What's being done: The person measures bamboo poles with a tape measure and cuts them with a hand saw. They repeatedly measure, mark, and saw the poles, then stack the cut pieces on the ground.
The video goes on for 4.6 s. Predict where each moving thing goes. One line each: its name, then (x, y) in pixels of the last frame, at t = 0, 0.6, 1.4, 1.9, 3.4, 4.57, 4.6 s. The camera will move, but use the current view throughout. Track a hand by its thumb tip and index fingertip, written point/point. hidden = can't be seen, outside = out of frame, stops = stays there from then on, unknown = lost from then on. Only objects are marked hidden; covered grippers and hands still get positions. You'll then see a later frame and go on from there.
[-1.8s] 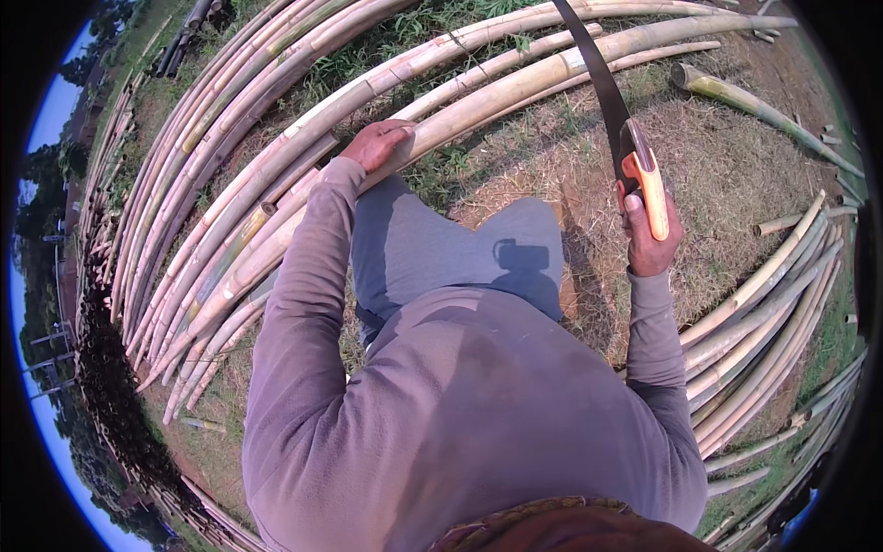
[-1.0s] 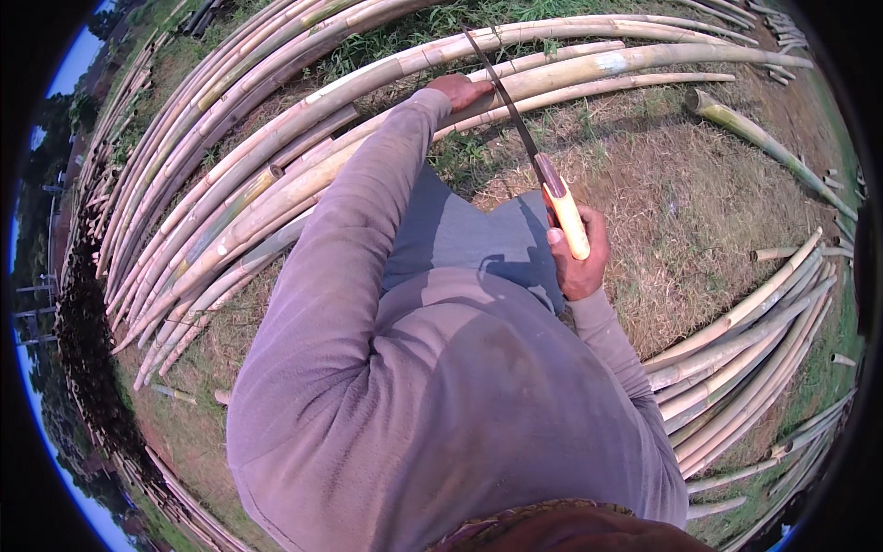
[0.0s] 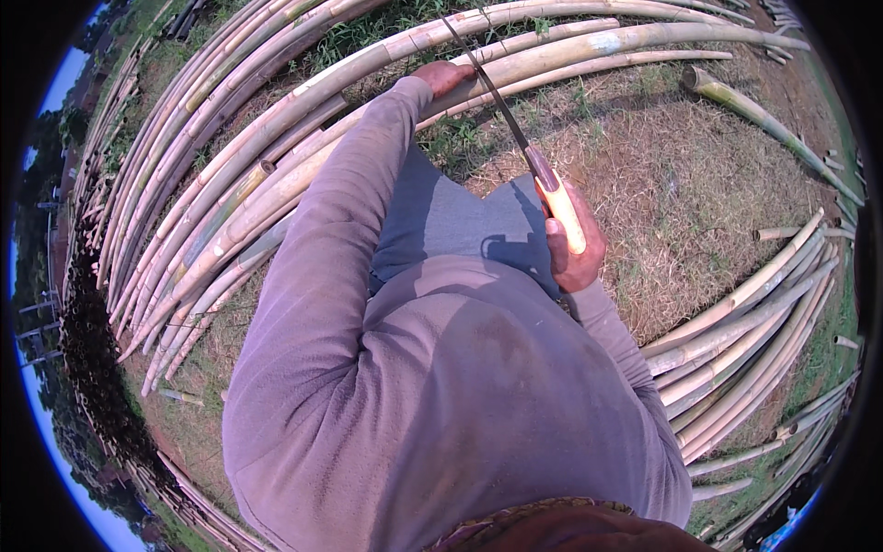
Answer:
hand saw with orange handle: (534, 156) (545, 201) (497, 101) (499, 95) (484, 78) (538, 204) (549, 233)
long pale bamboo pole: (294, 182) (293, 184) (297, 175) (302, 174) (313, 168) stops
left hand: (472, 72)/(465, 78) (475, 79)/(457, 75) (465, 97)/(458, 81) (472, 97)/(462, 79) (465, 105)/(461, 90) (463, 98)/(455, 81) (462, 98)/(455, 81)
right hand: (550, 220)/(564, 185) (561, 260)/(578, 226) (520, 155)/(535, 126) (523, 150)/(541, 124) (504, 119)/(520, 94) (551, 252)/(571, 220) (559, 280)/(580, 248)

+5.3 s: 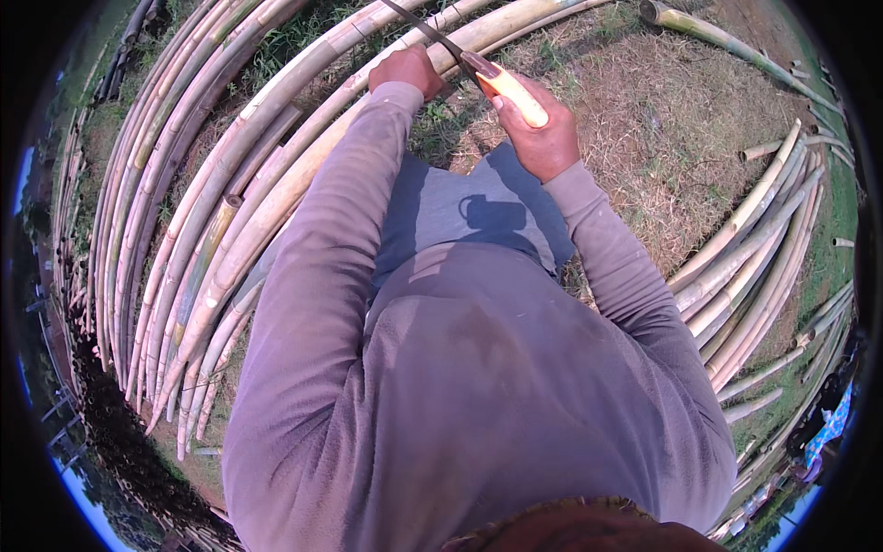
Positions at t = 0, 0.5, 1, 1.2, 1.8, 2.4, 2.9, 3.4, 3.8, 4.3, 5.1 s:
hand saw with orange handle: (470, 63) (466, 82) (459, 75) (559, 213) (443, 57) (520, 153) (587, 171) stops
long pale bamboo pole: (292, 186) (395, 95) (377, 91) (362, 110) (323, 119) (289, 129) (289, 129) (289, 129) (275, 165) (356, 100) (470, 41)
shorter mottled bamboo pole piece: hidden (523, 13) (510, 7) (509, 20) (510, 12) (487, 0) (625, 77) (517, 21) (518, 68) (524, 60) (524, 60)
left hand: (431, 83)/(417, 68) (510, 33)/(496, 11) (494, 35)/(482, 14) (491, 41)/(475, 22) (491, 38)/(476, 20) (494, 12)/outside (583, 159)/(580, 137) (398, 124)/(393, 87) (262, 199)/(243, 178) (333, 161)/(303, 97) (436, 53)/outside
right hand: (495, 105)/(506, 78) (498, 133)/(511, 97) (493, 121)/(504, 89) (581, 249)/(593, 200) (488, 118)/(501, 80) (545, 190)/(557, 154) (594, 134)/(585, 134) (445, 50)/(441, 59) (457, 107)/(473, 103) (374, 45)/(386, 51) (434, 41)/(440, 53)

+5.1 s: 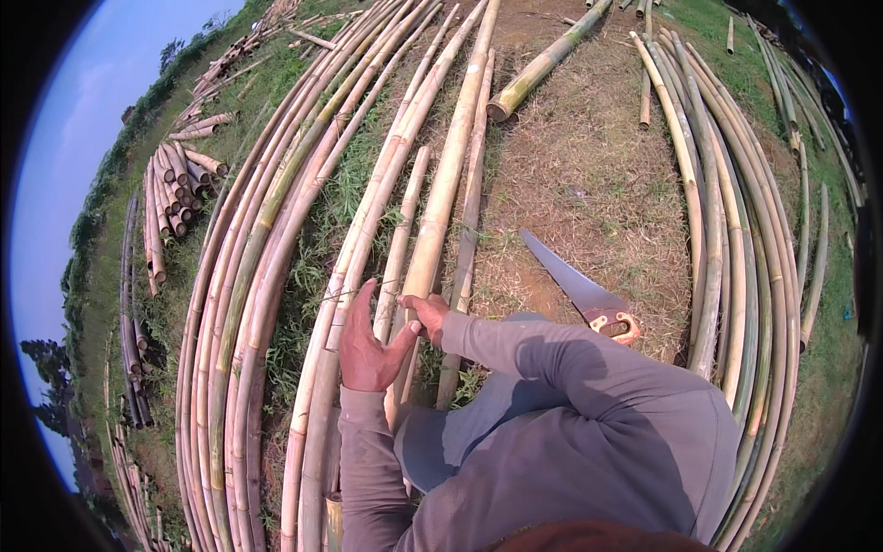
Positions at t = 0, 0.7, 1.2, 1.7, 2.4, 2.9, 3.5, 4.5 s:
blue and pink tape measure with yellow tape: (425, 487) (425, 487) (425, 487) (444, 487) (391, 475) (432, 425) (383, 518) (416, 440)
long pale bamboo pole: (421, 276) (375, 379) (381, 337) stops
left hand: (416, 327)/(368, 282) (382, 402)/(365, 387) (450, 492)/(435, 488) (458, 486)/(438, 492) (402, 479)/(381, 471) (433, 423)/(413, 407) (406, 489)/(415, 494) (427, 412)/(438, 423)
right hand: (398, 299)/(409, 300) (492, 355)/(489, 333) (499, 340)/(495, 325) (481, 360)/(474, 344) (391, 450)/(380, 439) (418, 404)/(418, 401) (510, 112)/(509, 113) (467, 189)/(460, 196)

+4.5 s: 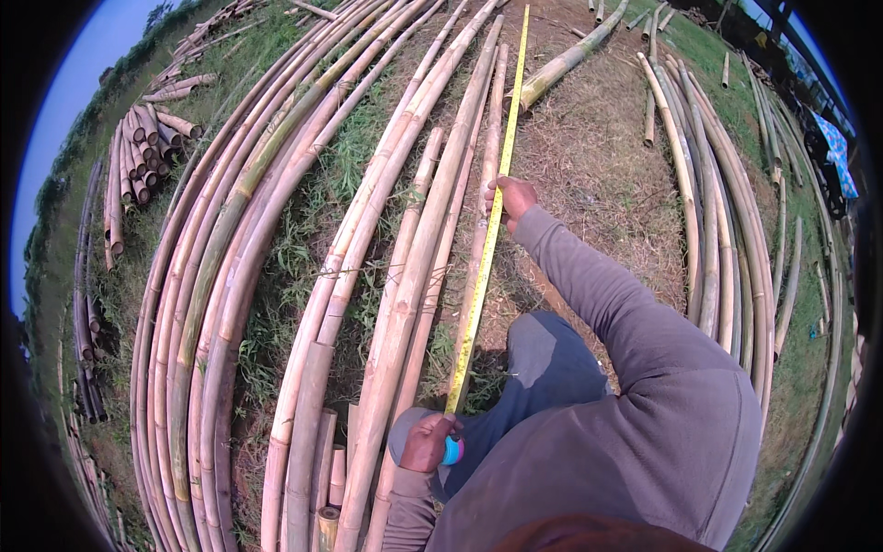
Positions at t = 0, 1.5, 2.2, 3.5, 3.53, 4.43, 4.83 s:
blue and pink tape measure with yellow tape: (450, 450) (459, 350) (461, 338) stops
left hand: (450, 417)/(460, 428) (452, 318)/(463, 330) (457, 302)/(467, 316) (456, 309)/(465, 321) stops
right hand: (499, 178)/(490, 185) (467, 128)/(468, 131) (480, 122)/(476, 125) stops

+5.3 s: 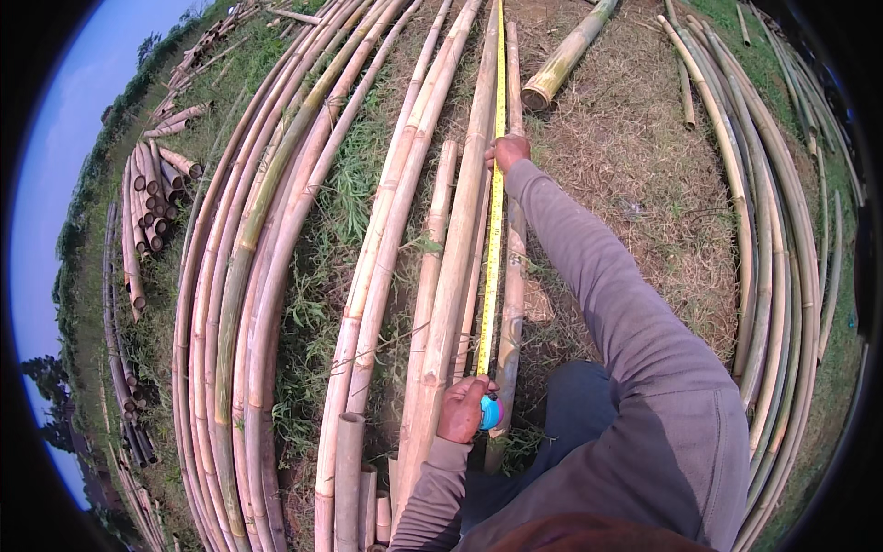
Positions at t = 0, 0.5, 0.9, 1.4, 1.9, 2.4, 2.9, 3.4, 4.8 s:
hand saw with orange handle: hidden (626, 300) (639, 301) (633, 307) (648, 322) (500, 492) (492, 497) stops
blue and pink tape measure with yellow tape: (490, 413) (429, 475) (417, 508) (422, 500) (424, 489) (430, 481) stops
left hand: (482, 377)/(494, 386) (427, 445)/(426, 455) (407, 487)/(406, 497) (409, 482)/(399, 493) (407, 480)/(397, 478) (408, 477)/(400, 470) stops
right hand: (494, 143)/(488, 144) (580, 283)/(584, 273) (649, 351)/(663, 330) (650, 356)/(665, 332) (668, 345)/(671, 316) (549, 504)/(531, 481) (536, 511)/(516, 489) (529, 518)/(513, 496) (523, 518)/(503, 500)

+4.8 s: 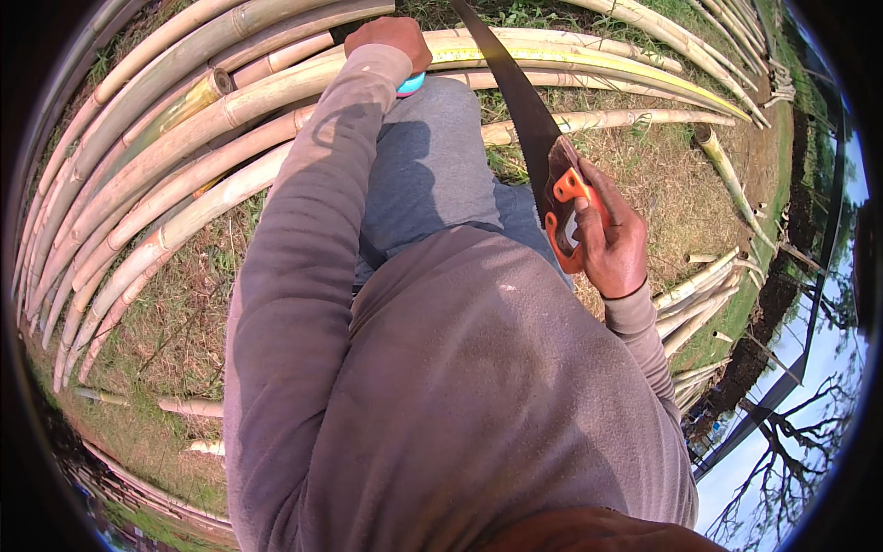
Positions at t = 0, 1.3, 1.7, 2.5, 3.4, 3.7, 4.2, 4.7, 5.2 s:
hand saw with orange handle: (546, 149) (606, 223) stops
blue and pink tape measure with yellow tape: (410, 83) (533, 204) (464, 208) (278, 231) (319, 196) (428, 115) (405, 127) (410, 123) (382, 143)
long pale bamboo pole: (455, 50) (455, 50) (455, 50) (380, 63) (513, 59) (528, 55) stops
left hand: (416, 49)/(401, 38) (568, 186)/(548, 182) (525, 191)/(506, 185) (296, 182)/(302, 191) (339, 140)/(335, 156) (420, 97)/(412, 111) (426, 96)/(413, 111) (438, 92)/(424, 105) (433, 91)/(423, 100)
right hand: (585, 201)/(586, 167) (614, 202)/(600, 194) (689, 157)/(680, 149) (501, 84)/(513, 44) (647, 82)/(654, 70) (655, 96)/(648, 88) (641, 80)/(637, 77) (642, 81)/(640, 81) (644, 85)/(643, 87)

